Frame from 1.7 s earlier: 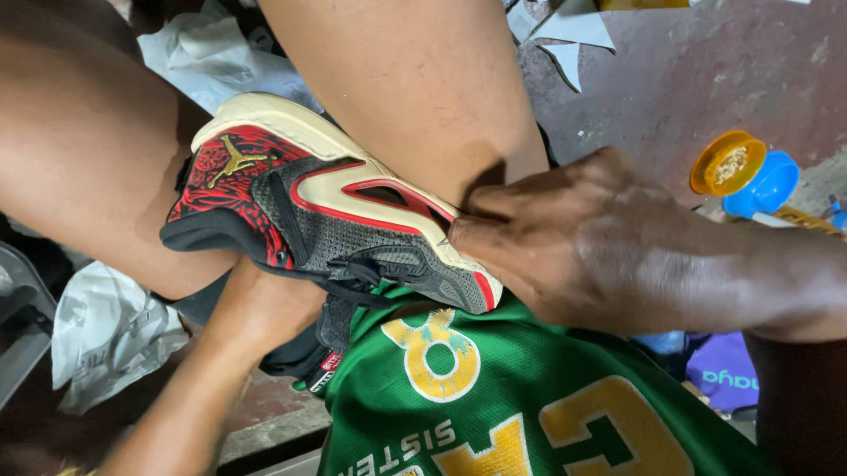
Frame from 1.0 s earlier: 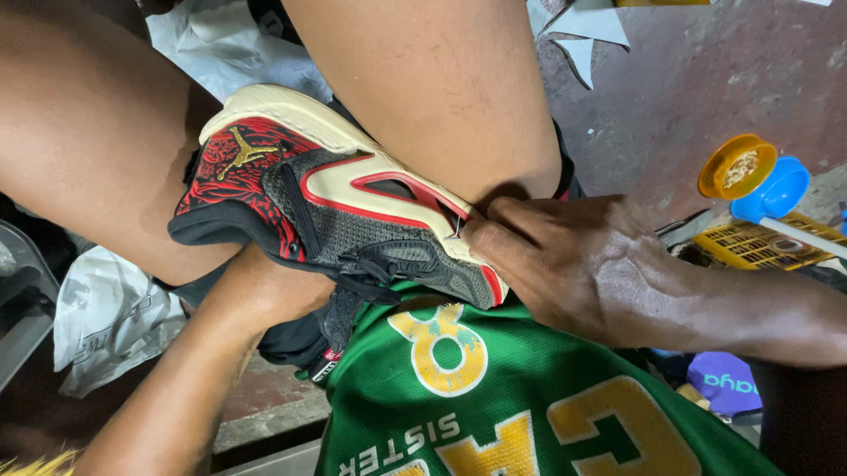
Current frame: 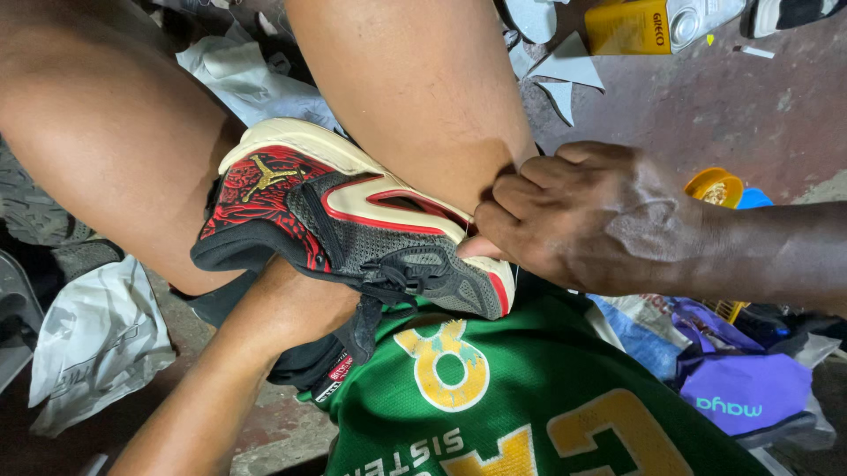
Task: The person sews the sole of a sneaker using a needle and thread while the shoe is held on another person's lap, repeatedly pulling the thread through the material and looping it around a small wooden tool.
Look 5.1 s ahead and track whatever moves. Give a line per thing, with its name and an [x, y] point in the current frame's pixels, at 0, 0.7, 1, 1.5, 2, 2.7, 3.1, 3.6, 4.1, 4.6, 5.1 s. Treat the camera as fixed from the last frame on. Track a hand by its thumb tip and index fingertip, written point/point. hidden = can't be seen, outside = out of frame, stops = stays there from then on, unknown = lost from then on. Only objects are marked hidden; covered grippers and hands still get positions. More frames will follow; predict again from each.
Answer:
wooden-handled stitching awl: hidden [481, 243] [519, 244] [495, 236] [525, 253] hidden hidden [479, 244] [548, 251] [496, 250] [510, 252]
left hand: [363, 272]/[391, 235] [370, 307]/[353, 277] [470, 263]/[450, 229] [467, 267]/[443, 235] [470, 265]/[446, 232] [465, 269]/[440, 235] [463, 267]/[442, 242] [461, 272]/[439, 242] [463, 270]/[437, 234] [462, 267]/[439, 229] [465, 273]/[439, 236]
right hand: [477, 251]/[522, 214] [571, 270]/[526, 239] [520, 237]/[523, 269] [564, 271]/[530, 241] [546, 243]/[520, 253] [497, 265]/[504, 243] [505, 237]/[495, 226] [552, 244]/[507, 221] [516, 239]/[531, 274] [565, 274]/[536, 254] [535, 257]/[554, 254]

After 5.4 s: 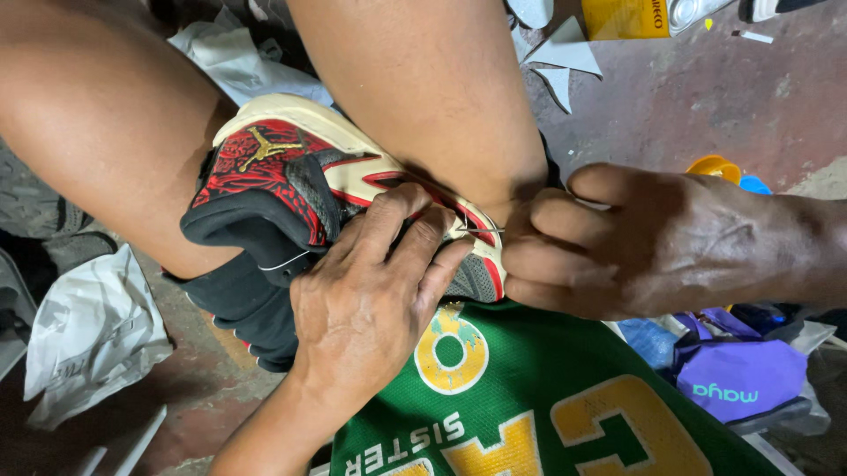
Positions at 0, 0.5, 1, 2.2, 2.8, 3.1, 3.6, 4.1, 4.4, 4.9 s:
red, black and cream sneaker: [344, 208] [347, 206] [346, 207] [364, 203] [377, 214] stops
wooden-handled stitching awl: [495, 231] [502, 228] hidden hidden hidden [582, 205] hidden hidden hidden [515, 266]
white sewing thread: [467, 226] [467, 226] hidden [475, 226] [443, 305] [491, 233] [430, 250] [447, 261] [454, 272] [480, 270]
left hand: [463, 246]/[438, 211] [466, 247]/[439, 217] [471, 249]/[445, 214] [448, 231]/[445, 225] [391, 303]/[403, 253] [416, 270]/[428, 233] [415, 272]/[404, 255] [420, 305]/[414, 247] [427, 299]/[447, 256] [491, 304]/[468, 185]
right hand: [558, 259]/[536, 251] [507, 237]/[512, 215] [511, 213]/[514, 205] [517, 256]/[513, 235] [505, 298]/[499, 295] [554, 209]/[544, 177] [489, 264]/[477, 241] [518, 268]/[512, 256] [547, 272]/[544, 267] [502, 293]/[501, 252]

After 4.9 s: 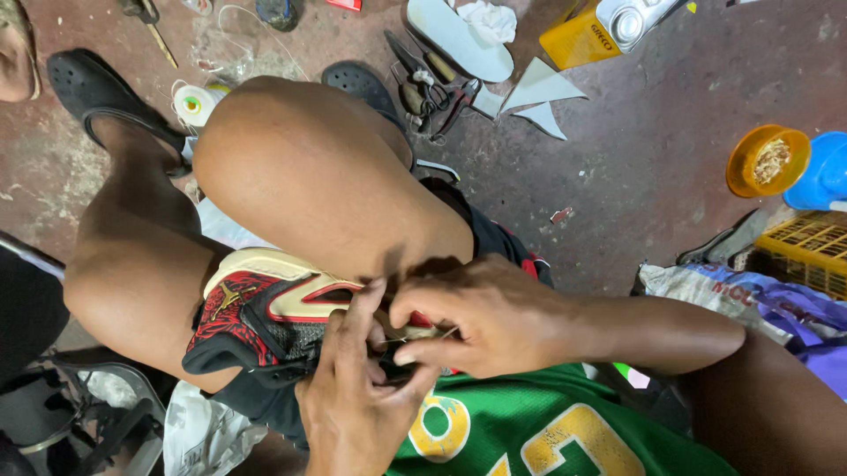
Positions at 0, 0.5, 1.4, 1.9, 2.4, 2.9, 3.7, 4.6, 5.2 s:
red, black and cream sneaker: [307, 321] [307, 321] [307, 321] [312, 309] [309, 309] [319, 307] [334, 303] [323, 303] [322, 306]
wooden-handled stitching awl: [421, 333] [433, 321] [455, 298] [435, 301] [421, 301] [419, 301] [416, 300] [384, 308] [331, 285]
white sewing thread: [397, 341] [419, 251] [414, 275] [451, 280] [439, 276] [443, 276] [456, 287] [457, 234] [338, 264]
left hand: [432, 362]/[370, 279] [456, 353]/[340, 256] [325, 375]/[299, 345] [297, 370]/[274, 415] [284, 382]/[283, 370] [303, 371]/[290, 380] [315, 365]/[311, 359] [319, 358]/[318, 342] [315, 360]/[305, 335]
right hand: [410, 359]/[410, 323] [483, 102]/[486, 81] [456, 322]/[424, 280] [404, 338]/[392, 286] [391, 332]/[376, 286] [443, 348]/[393, 265] [416, 324]/[419, 297] [352, 324]/[370, 321] [301, 302]/[326, 296]

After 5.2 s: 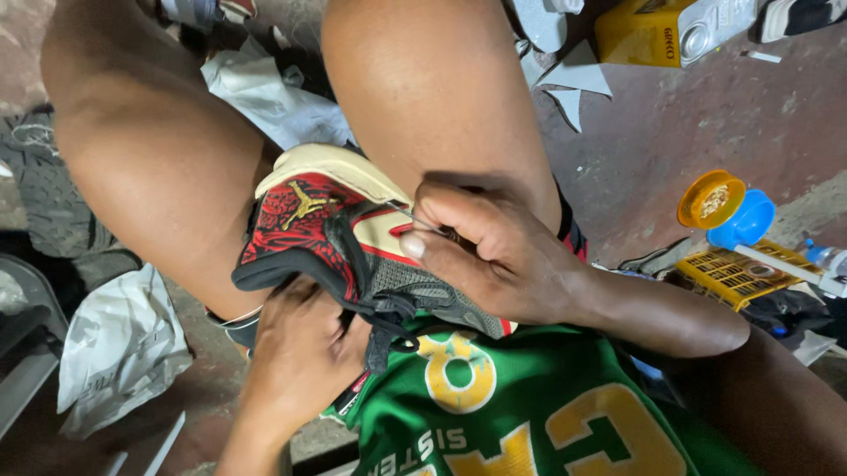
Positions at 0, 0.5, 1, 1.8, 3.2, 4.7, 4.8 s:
red, black and cream sneaker: [377, 254] [381, 248] [385, 248] [376, 247] [380, 237] [365, 234] [366, 241]
wooden-handled stitching awl: [453, 235] hidden hidden hidden hidden [546, 253] [542, 260]
white sewing thread: [402, 212] [498, 221] [274, 305] [274, 305] [274, 305] [473, 248] [473, 252]
left hand: [366, 315]/[361, 283] [431, 282]/[427, 258] [439, 280]/[435, 252] [441, 282]/[434, 254] [433, 295]/[422, 264] [356, 330]/[352, 299] [359, 318]/[349, 301]
right hand: [410, 246]/[440, 247] [584, 219]/[569, 200] [539, 281]/[503, 255] [543, 289]/[490, 247] [471, 294]/[470, 272] [527, 265]/[513, 246] [565, 208]/[526, 207]

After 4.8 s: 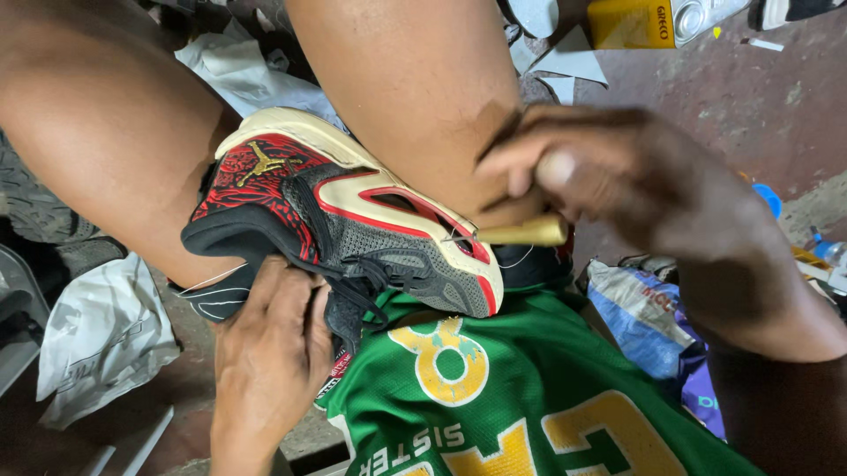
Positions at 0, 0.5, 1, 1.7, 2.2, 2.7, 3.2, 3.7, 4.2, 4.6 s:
red, black and cream sneaker: [344, 222] [352, 219] [376, 224] [376, 224] [376, 224] [376, 224] [376, 224] [376, 224] [388, 236] [391, 228]
white sewing thread: [453, 233] [453, 234] [343, 287] [484, 222] [350, 167] [474, 186] [399, 249] [337, 301] [529, 151] [528, 147]
left hand: [326, 297]/[315, 279] [321, 317]/[325, 278] [258, 310]/[226, 285] [294, 311]/[297, 295] [339, 277]/[306, 285] [278, 293]/[263, 289] [295, 310]/[296, 277] [264, 306]/[285, 312] [369, 266]/[390, 231] [386, 257]/[410, 215]
right hand: [539, 173]/[498, 174] [483, 246]/[467, 232] [539, 243]/[516, 208] [542, 129]/[540, 160] [332, 171]/[363, 158] [485, 116]/[492, 125] [460, 280]/[448, 236] [492, 278]/[478, 254] [501, 275]/[484, 259] [500, 275]/[484, 254]

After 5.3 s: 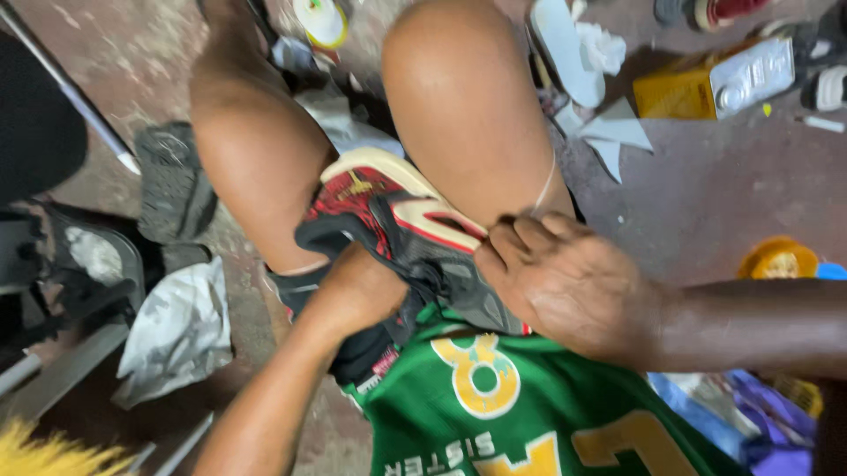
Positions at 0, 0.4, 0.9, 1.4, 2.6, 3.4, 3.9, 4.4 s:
white sewing thread: [547, 185] [551, 188] [549, 195] [557, 186] [522, 234] [550, 176] [552, 173] [531, 216]
left hand: [406, 272]/[429, 238] [418, 276]/[447, 243] [413, 282]/[435, 253] [414, 278]/[436, 252] [407, 276]/[423, 257] [406, 282]/[418, 257] [412, 277]/[422, 259] [403, 272]/[423, 246]
right hand: [517, 285]/[504, 256] [529, 279]/[518, 257] [543, 295]/[516, 272] [559, 283]/[528, 267] [563, 250]/[533, 249] [518, 261]/[499, 239] [521, 250]/[513, 239] [543, 247]/[517, 245]

